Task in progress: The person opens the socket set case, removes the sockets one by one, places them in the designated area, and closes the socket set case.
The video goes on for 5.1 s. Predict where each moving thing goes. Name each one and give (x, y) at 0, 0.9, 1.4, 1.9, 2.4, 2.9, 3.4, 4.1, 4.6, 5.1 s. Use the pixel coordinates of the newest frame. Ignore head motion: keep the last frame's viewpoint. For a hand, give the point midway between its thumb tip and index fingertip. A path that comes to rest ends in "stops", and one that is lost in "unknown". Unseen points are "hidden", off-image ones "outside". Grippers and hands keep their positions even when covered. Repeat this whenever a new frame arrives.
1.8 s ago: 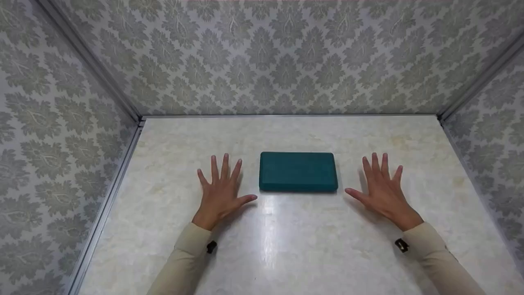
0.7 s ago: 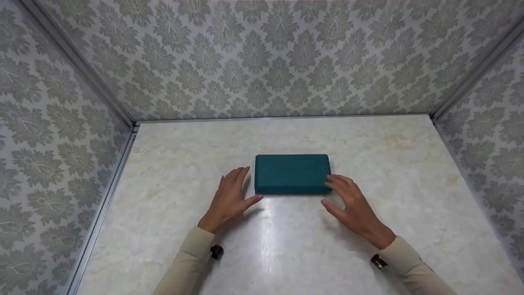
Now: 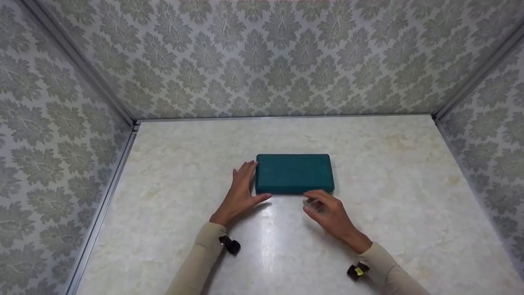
left hand: (260, 177) (261, 172) (261, 171) (260, 170) (260, 170) (261, 170) (261, 169) (261, 169) (257, 166) (255, 161)
right hand: (299, 201) (294, 201) (292, 195) (292, 189) (294, 188) (295, 187) (295, 188) (296, 192) (296, 186) (295, 181)

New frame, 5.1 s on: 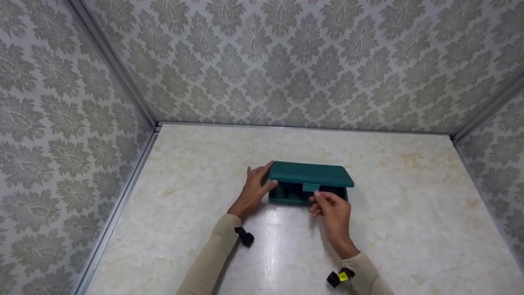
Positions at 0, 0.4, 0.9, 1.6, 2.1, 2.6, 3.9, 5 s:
left hand: (270, 169) (272, 168) (272, 165) (272, 165) (272, 168) (272, 187) (274, 196) (272, 197)
right hand: (309, 192) (310, 194) (307, 201) (315, 200) (344, 180) (347, 176) (340, 153) (332, 158)

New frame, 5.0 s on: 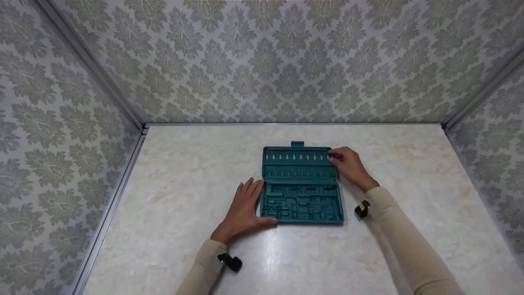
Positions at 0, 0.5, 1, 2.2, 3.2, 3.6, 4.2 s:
small metal bit socket: (328, 157) (328, 157) (322, 158) (321, 156) (342, 166) (348, 175) (348, 182)
right hand: (324, 153) (320, 153) (317, 153) (317, 152) (336, 164) (342, 174) (343, 180)

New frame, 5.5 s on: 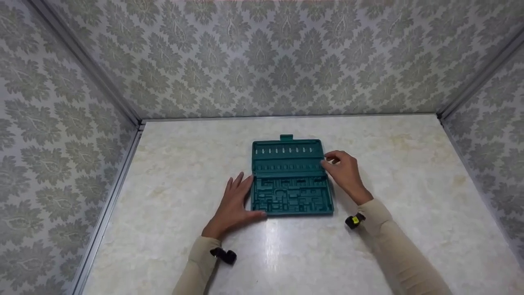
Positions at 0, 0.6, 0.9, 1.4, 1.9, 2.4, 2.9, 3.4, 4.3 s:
small metal bit socket: (310, 149) (310, 149) (310, 149) (310, 149) (311, 148) (326, 141) (354, 153) (356, 164) (353, 170)
right hand: (318, 157) (304, 148) (305, 146) (306, 146) (307, 146) (320, 141) (346, 152) (352, 164) (347, 167)

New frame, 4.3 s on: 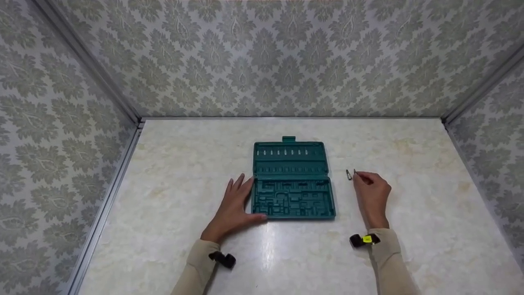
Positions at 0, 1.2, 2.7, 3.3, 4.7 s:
small metal bit socket: (306, 152) (306, 152) (307, 152) (308, 150) (362, 164)
right hand: (350, 171) (316, 153) (302, 149) (302, 148) (354, 164)

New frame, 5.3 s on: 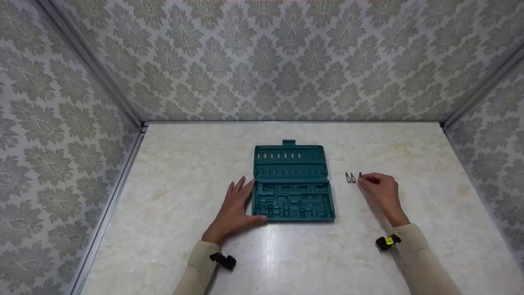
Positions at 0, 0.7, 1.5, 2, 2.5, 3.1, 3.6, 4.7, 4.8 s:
small metal bit socket: (300, 156) (300, 156) (300, 156) (300, 156) (300, 156) (299, 156) (300, 155) (349, 160) (355, 164)
right hand: (355, 177) (353, 175) (311, 162) (294, 155) (294, 154) (294, 154) (295, 153) (344, 160) (349, 163)

